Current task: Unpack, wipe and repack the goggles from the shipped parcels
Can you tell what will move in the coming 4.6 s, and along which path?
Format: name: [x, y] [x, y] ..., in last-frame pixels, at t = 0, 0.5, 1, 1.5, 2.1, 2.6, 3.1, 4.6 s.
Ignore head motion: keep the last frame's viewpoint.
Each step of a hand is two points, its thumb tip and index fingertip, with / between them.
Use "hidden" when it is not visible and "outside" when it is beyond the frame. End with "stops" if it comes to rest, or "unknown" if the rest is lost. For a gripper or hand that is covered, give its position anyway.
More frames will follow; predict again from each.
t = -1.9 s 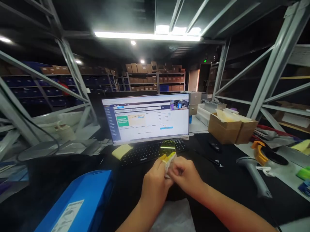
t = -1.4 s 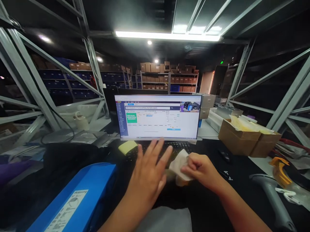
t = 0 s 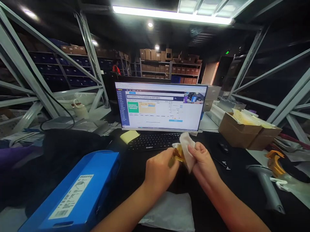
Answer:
yellow-tinted goggles: [179, 153] [156, 133] [169, 145] [146, 147] [186, 176] [187, 187] [229, 200] [179, 181]
white wiping tissue: [188, 149] [192, 140] [176, 156] [190, 161] [208, 152] stops
translucent white pouch: [170, 211] [170, 211] [170, 211] [170, 211] [170, 211] [170, 211] [166, 204] [165, 197]
left hand: [172, 158]/[173, 156] [159, 141]/[157, 142] [170, 149]/[168, 149] [150, 136]/[150, 139] [175, 175]/[179, 174] [184, 187]/[187, 173] [177, 231]/[183, 188] [173, 186]/[169, 177]
right hand: [188, 147]/[198, 156] [196, 140]/[196, 137] [172, 165]/[168, 167] [194, 156]/[197, 161] [204, 183]/[193, 150] [199, 196]/[186, 171] [238, 220]/[228, 184] [189, 193]/[170, 172]

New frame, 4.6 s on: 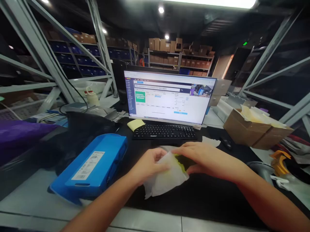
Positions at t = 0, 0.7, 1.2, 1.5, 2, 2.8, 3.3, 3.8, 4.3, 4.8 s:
yellow-tinted goggles: [179, 164] [170, 156] [156, 166] hidden hidden hidden hidden hidden hidden hidden
translucent white pouch: [165, 175] [163, 178] [157, 160] [166, 159] [172, 150] [159, 155] [170, 151] [161, 163] [160, 158] [168, 144]
left hand: [173, 167]/[170, 161] [164, 151]/[162, 156] [153, 143]/[154, 149] [157, 149]/[156, 141] [171, 165]/[166, 150] [148, 162]/[157, 159] [172, 182]/[171, 169] [152, 149]/[176, 159] [160, 169]/[161, 148] [165, 148]/[175, 139]
right hand: [187, 175]/[171, 155] [175, 175]/[159, 153] [160, 169]/[155, 142] [170, 139]/[168, 142] [175, 134]/[177, 138] [174, 142]/[180, 141] [181, 143]/[190, 140] [183, 166]/[194, 172] [172, 149]/[176, 148] [179, 132]/[168, 134]

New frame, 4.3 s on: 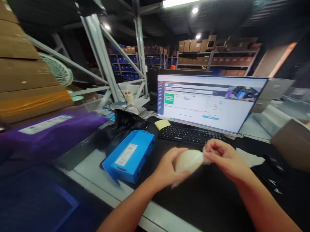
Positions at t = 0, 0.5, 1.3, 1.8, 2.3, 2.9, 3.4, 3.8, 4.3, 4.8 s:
translucent white pouch: [189, 162] [200, 150] [195, 156] [195, 149] [192, 150] [194, 156] [193, 155] hidden hidden hidden
black goggles case: [197, 160] [197, 160] [197, 160] [197, 160] [197, 160] [197, 160] [191, 163] [190, 157] [179, 150] [161, 145]
left hand: [188, 173]/[190, 152] [195, 153]/[208, 146] [184, 172]/[181, 146] [189, 175]/[191, 152] [183, 164]/[190, 158] [185, 169]/[191, 149] [190, 170]/[196, 141] [189, 166]/[193, 148] [189, 164]/[174, 135] [185, 167]/[187, 146]
right hand: [203, 156]/[208, 156] [213, 139]/[199, 139] [209, 158]/[202, 153] [205, 151]/[198, 146] [204, 157]/[196, 150] [197, 171]/[197, 149] [199, 171]/[195, 150] [200, 176]/[192, 140] [203, 169]/[197, 145] [189, 163]/[191, 143]

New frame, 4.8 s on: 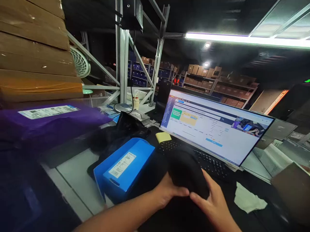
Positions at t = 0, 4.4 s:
black goggles case: [186, 173] [209, 186]
left hand: [191, 196]/[191, 170] [110, 181]/[106, 173]
right hand: [192, 191]/[195, 167] [228, 177]/[215, 169]

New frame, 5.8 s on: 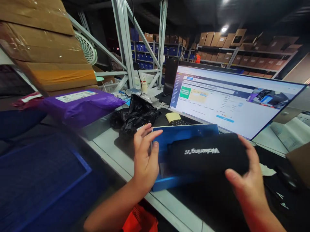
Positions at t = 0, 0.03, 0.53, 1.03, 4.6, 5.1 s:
black goggles case: [206, 157] [201, 158] [182, 159] [178, 154] hidden hidden
blue goggles box: [182, 157] [182, 157] [190, 156] [185, 150] [180, 140] [181, 140]
left hand: [157, 140]/[163, 132] [158, 140]/[164, 132] [160, 141]/[157, 126] [160, 143]/[159, 129] [166, 143]/[168, 127] [167, 152]/[168, 128]
right hand: [222, 162]/[236, 135] [215, 164]/[229, 137] [193, 167]/[202, 175] [196, 159]/[191, 149] [170, 150]/[169, 146] unknown

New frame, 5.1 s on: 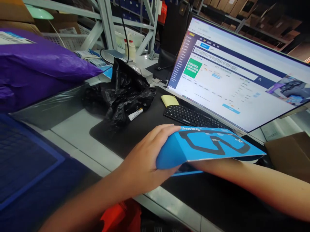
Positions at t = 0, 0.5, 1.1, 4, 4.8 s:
black goggles case: hidden hidden hidden [242, 185] [168, 144]
blue goggles box: [203, 150] [204, 153] [181, 139] [167, 135] [172, 135]
white barcode tag: hidden hidden [216, 178] [166, 145] hidden
left hand: [178, 164]/[181, 128] [171, 181]/[163, 149] [168, 150]/[160, 132] [157, 159]/[148, 130] [154, 160]/[148, 129]

